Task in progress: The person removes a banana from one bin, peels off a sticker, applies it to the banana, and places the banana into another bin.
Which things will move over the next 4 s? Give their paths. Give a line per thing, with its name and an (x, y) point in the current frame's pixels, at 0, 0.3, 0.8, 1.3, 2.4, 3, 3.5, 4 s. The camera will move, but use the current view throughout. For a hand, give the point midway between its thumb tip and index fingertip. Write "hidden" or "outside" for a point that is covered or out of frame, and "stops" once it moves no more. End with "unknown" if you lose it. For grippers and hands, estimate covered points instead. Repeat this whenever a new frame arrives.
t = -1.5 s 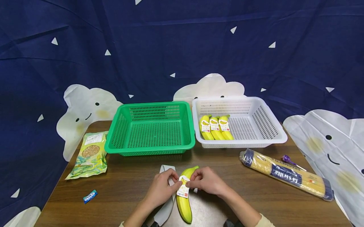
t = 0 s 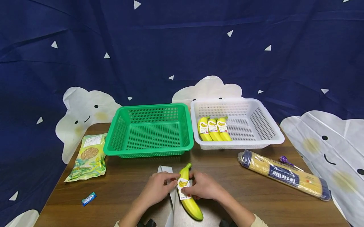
yellow banana: (187, 194) (189, 195) (199, 192) (212, 186) (236, 117) (236, 122) (236, 128) (234, 129)
white banana label sticker: (184, 189) (188, 190) (197, 187) (210, 181) (236, 109) (234, 115) (234, 123) (232, 125)
left hand: (186, 176) (185, 165) (201, 143) stops
right hand: (192, 184) (195, 185) (204, 179) (216, 172) (241, 112) (239, 119) (239, 124) (237, 126)

